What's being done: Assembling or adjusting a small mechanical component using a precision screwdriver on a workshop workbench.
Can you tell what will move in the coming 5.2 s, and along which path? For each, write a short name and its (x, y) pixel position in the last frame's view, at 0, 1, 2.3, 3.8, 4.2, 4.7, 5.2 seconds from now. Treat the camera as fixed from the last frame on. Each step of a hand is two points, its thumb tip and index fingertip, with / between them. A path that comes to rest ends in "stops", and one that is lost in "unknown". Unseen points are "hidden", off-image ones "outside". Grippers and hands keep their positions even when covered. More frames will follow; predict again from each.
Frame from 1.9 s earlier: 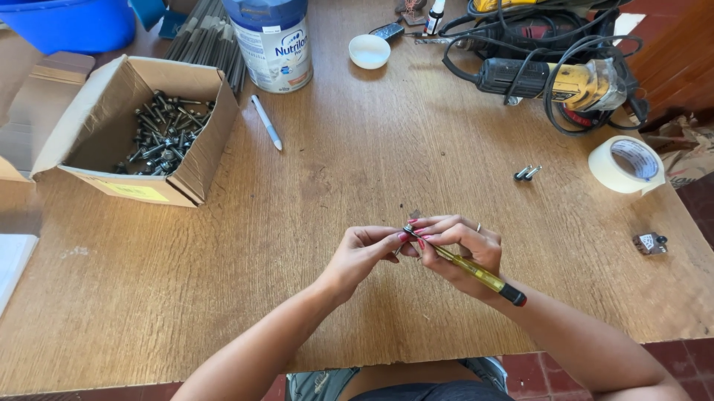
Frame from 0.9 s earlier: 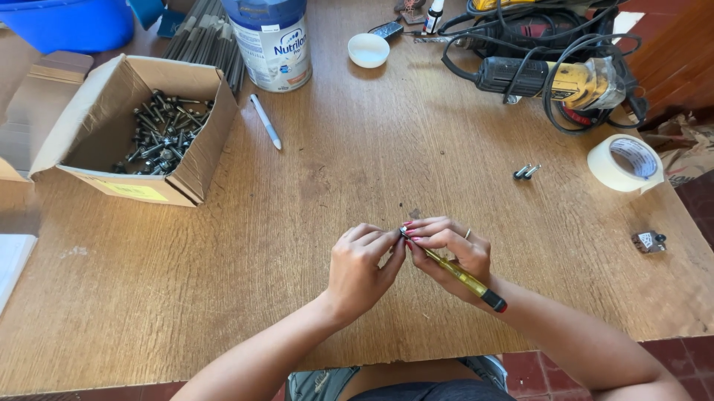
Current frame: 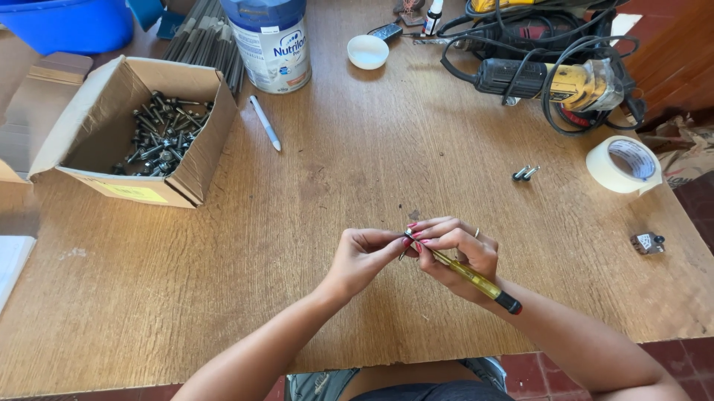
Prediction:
yellow precision screwdriver: (469, 275) (470, 278) (467, 277) (464, 265) (550, 173) (547, 168) (538, 171)
left hand: (414, 243)/(415, 234) (413, 246)/(414, 234) (410, 244)/(404, 233) (221, 142)/(218, 121) (390, 224)/(397, 209) stops
right hand: (413, 242)/(423, 246) (415, 245)/(424, 248) (414, 243)/(421, 247) (422, 240)/(427, 237) (531, 134)/(524, 141) (533, 162)/(536, 162) (527, 166)/(529, 166)

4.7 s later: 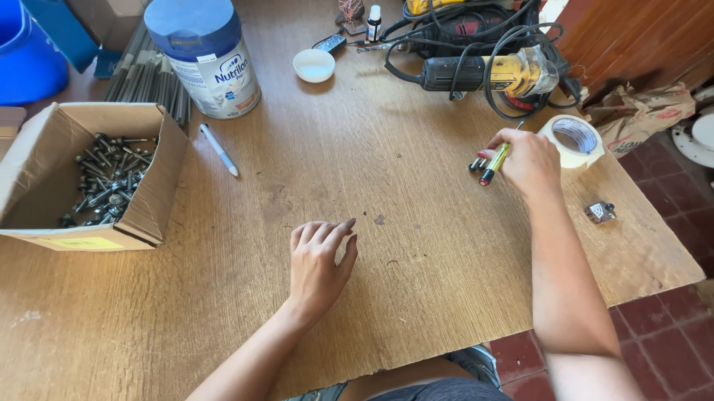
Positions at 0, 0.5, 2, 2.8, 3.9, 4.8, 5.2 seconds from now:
yellow precision screwdriver: (499, 156) (492, 159) (423, 257) (421, 271) (424, 269) (426, 273) (424, 275)
metal screw with black washer: (475, 164) (474, 165) (349, 234) (358, 246) stops
left hand: (351, 237)/(354, 222) (352, 238)/(356, 223) (354, 232)/(361, 229) (362, 242)/(370, 241) (369, 243)/(372, 237) stops
right hand: (485, 152)/(488, 151) (481, 156)/(483, 155) (390, 232)/(387, 217) (373, 255)/(378, 254) (374, 251)/(383, 251) stops

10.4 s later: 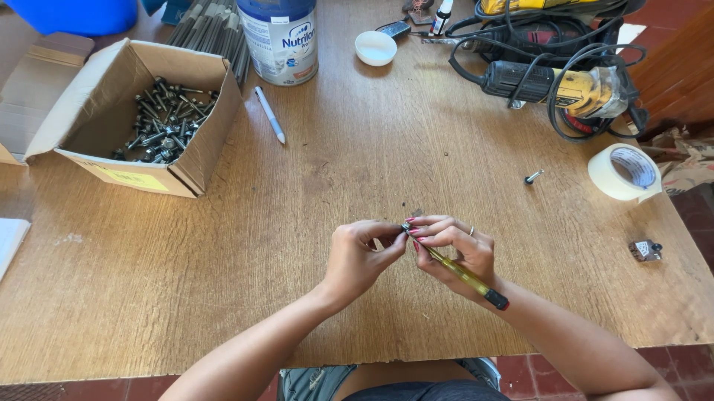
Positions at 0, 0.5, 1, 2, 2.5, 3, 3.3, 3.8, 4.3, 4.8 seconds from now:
yellow precision screwdriver: (460, 271) (466, 270) (461, 266) (527, 182) (528, 179) (442, 271) (439, 275) (468, 275) (479, 244) (483, 242)
metal screw with black washer: (532, 177) (532, 177) (532, 177) hidden hidden (418, 224) (417, 225) (406, 215) (410, 220) (410, 229)
left hand: (406, 238)/(407, 231) (409, 234)/(416, 227) (408, 238)/(411, 231) (306, 144)/(307, 146) (408, 230)/(414, 218) (408, 232)/(422, 236) (406, 230)/(418, 233) (401, 216)/(404, 214) (404, 222)/(406, 219) (405, 228)/(409, 227)
right hand: (412, 242)/(420, 246) (418, 239)/(426, 242) (415, 234)/(422, 238) (521, 150)/(518, 149) (529, 172)/(528, 168) (425, 254)/(420, 242) (417, 253)/(418, 250) (434, 243)/(428, 219) (437, 215)/(438, 203) (422, 234)/(434, 232)

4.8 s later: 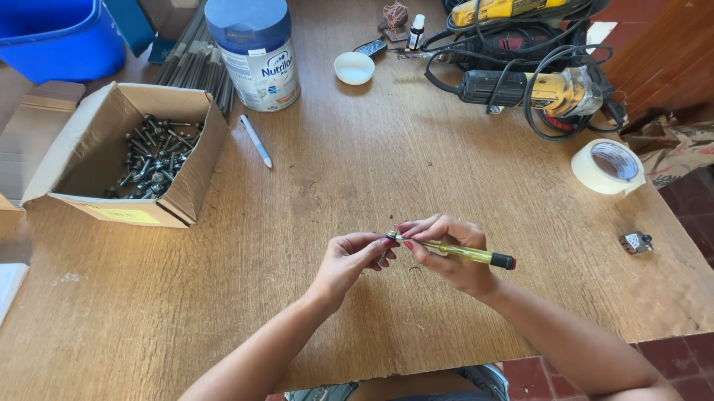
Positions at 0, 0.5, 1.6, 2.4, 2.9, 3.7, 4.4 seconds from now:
yellow precision screwdriver: (460, 251) (457, 267) stops

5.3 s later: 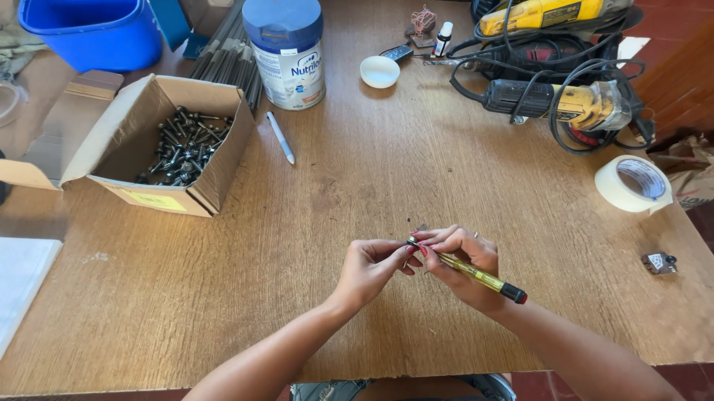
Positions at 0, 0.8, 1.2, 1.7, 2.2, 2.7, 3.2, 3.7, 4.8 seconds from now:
yellow precision screwdriver: (473, 273) (467, 275) (480, 276) (478, 277) (479, 279) (480, 277) (477, 281) (466, 283) (515, 163)
metal screw with black washer: (409, 248) (409, 248) (415, 254) (411, 252) (411, 250) (415, 253) (411, 251) (409, 247) (396, 241)
left hand: (414, 250)/(420, 244) (413, 255)/(419, 248) (413, 251)/(424, 253) (412, 251)/(416, 248) (417, 253)/(418, 246) (412, 251)/(421, 249) (415, 253)/(417, 247) (411, 253)/(415, 246) (399, 246)/(397, 244)
right hand: (419, 250)/(432, 256) (414, 252)/(428, 256) (423, 254)/(436, 258) (421, 255)/(435, 258) (423, 254)/(436, 259) (421, 255)/(435, 257) (422, 255)/(435, 260) (413, 252)/(425, 259) (503, 181)/(520, 167)

